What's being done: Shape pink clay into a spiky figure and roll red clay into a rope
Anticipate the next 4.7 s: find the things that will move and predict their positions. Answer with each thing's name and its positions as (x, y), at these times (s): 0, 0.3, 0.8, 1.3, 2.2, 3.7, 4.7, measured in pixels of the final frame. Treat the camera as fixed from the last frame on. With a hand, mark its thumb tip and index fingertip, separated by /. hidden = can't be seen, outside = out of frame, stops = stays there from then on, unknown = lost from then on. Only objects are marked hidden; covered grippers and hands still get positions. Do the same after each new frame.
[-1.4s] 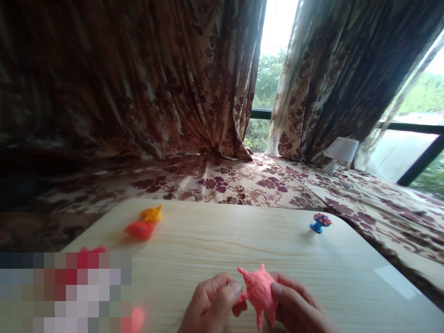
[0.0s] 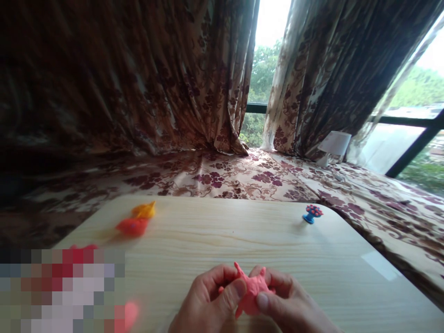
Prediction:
pink spiky clay figure: (251, 290) (247, 288) (244, 280) (233, 214) (237, 248) (235, 263) (237, 258)
left hand: (245, 280)/(248, 290) (242, 274)/(247, 288) (238, 269)/(241, 280) (226, 195)/(234, 210) (238, 250)/(239, 253) (230, 257)/(234, 264) (232, 260)/(234, 258)
right hand: (260, 298)/(256, 305) (257, 281)/(249, 300) unknown

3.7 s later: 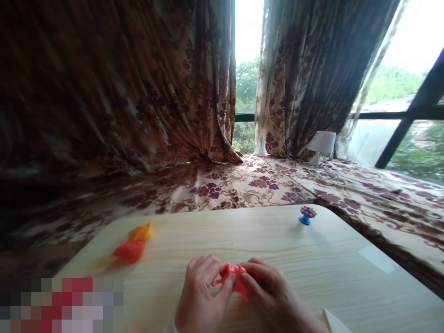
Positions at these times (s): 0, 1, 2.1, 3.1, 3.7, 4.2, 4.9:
pink spiky clay figure: (235, 277) (237, 271) (236, 274) (235, 275) (239, 285) (239, 280) (240, 271)
left hand: (230, 271)/(234, 278) (232, 274)/(234, 272) (229, 277)/(233, 285) (233, 277)/(239, 271) (236, 286)/(246, 279) (239, 281)/(245, 276) (227, 264)/(238, 263)
right hand: (240, 274)/(239, 292) (242, 272)/(239, 284) (241, 274)/(235, 284) (247, 279)/(242, 276) (245, 285)/(236, 277) (244, 283)/(240, 270) (248, 269)/(246, 271)

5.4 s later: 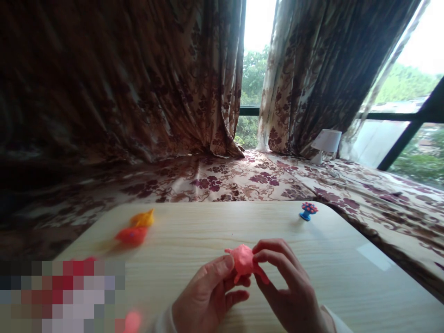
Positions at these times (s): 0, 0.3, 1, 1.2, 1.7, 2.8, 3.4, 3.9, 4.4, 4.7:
pink spiky clay figure: (243, 260) (236, 255) (238, 264) (240, 266) (238, 267) (237, 264) (237, 263) (237, 269) stops
right hand: (258, 266)/(252, 265) (259, 246)/(249, 243) (245, 265)/(239, 275) (248, 267)/(242, 274) (245, 263)/(240, 274) (238, 276)/(231, 270) (245, 262)/(233, 264) (244, 262)/(242, 276) (247, 256)/(238, 274) (245, 257)/(234, 263)

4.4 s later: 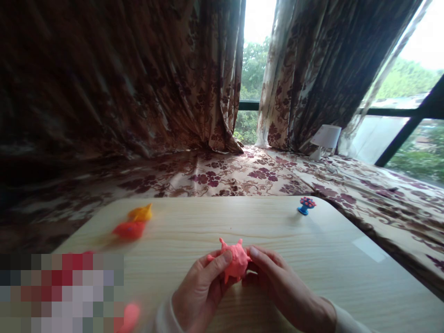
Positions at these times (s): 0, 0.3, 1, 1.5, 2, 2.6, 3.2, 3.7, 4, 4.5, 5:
pink spiky clay figure: (236, 261) (234, 261) (237, 265) (239, 262) (240, 261) (236, 263) (239, 260) (220, 265) (220, 265) (221, 265) (232, 274)
left hand: (233, 252)/(241, 249) (229, 250)/(239, 249) (235, 255)/(242, 252) (242, 262)/(245, 254) (241, 264)/(247, 257) (238, 262)/(245, 255) (240, 261)/(248, 257) (212, 243)/(210, 240) (192, 230)/(195, 233) (208, 245)/(213, 243) (228, 261)/(234, 251)
right hand: (245, 249)/(236, 267) (243, 250)/(232, 256) (246, 261)/(236, 246) (248, 257)/(238, 243) (259, 254)/(241, 241) (253, 268)/(234, 257) (259, 245)/(253, 219) (252, 249)/(245, 235) (250, 254)/(241, 253) (237, 275)/(235, 279) (246, 265)/(243, 263)

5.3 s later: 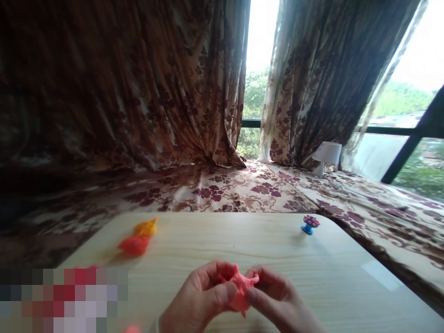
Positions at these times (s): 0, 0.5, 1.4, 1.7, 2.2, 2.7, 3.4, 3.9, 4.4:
left hand: (237, 283)/(239, 273) (242, 289)/(244, 284) (248, 291)/(246, 293) (244, 288)/(244, 284) (244, 287)/(248, 275) (247, 291)/(250, 284) (236, 280)/(246, 282) (239, 281)/(246, 271) (241, 283)/(245, 273)
right hand: (246, 291)/(243, 291) (250, 281)/(245, 289) (248, 280)/(246, 294) (252, 270)/(244, 287) (245, 286)/(243, 296) (252, 268)/(249, 285) (251, 276)/(247, 274) (247, 279)/(245, 298) (246, 287)/(237, 296)

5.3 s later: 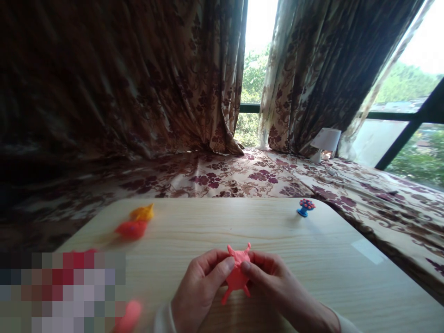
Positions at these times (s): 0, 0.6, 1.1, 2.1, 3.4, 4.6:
pink spiky clay figure: (238, 271) (239, 273) (237, 263) (244, 261) (247, 258) (244, 262)
left hand: (237, 258)/(246, 257) (243, 261)/(248, 260) (250, 274)/(244, 263) (224, 248)/(227, 272) (233, 264)/(236, 256) (227, 255)/(229, 275)
right hand: (240, 260)/(234, 277) (241, 259)/(238, 282) (245, 253)/(236, 277) (250, 245)/(246, 268) (253, 242)/(244, 259) (251, 245)/(247, 267)

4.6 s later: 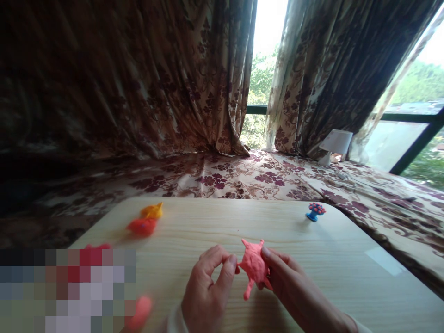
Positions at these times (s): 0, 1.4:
pink spiky clay figure: (254, 265) (247, 277)
left hand: (237, 256)/(239, 277) (244, 265)/(246, 277)
right hand: (261, 248)/(256, 270) (251, 265)/(251, 288)

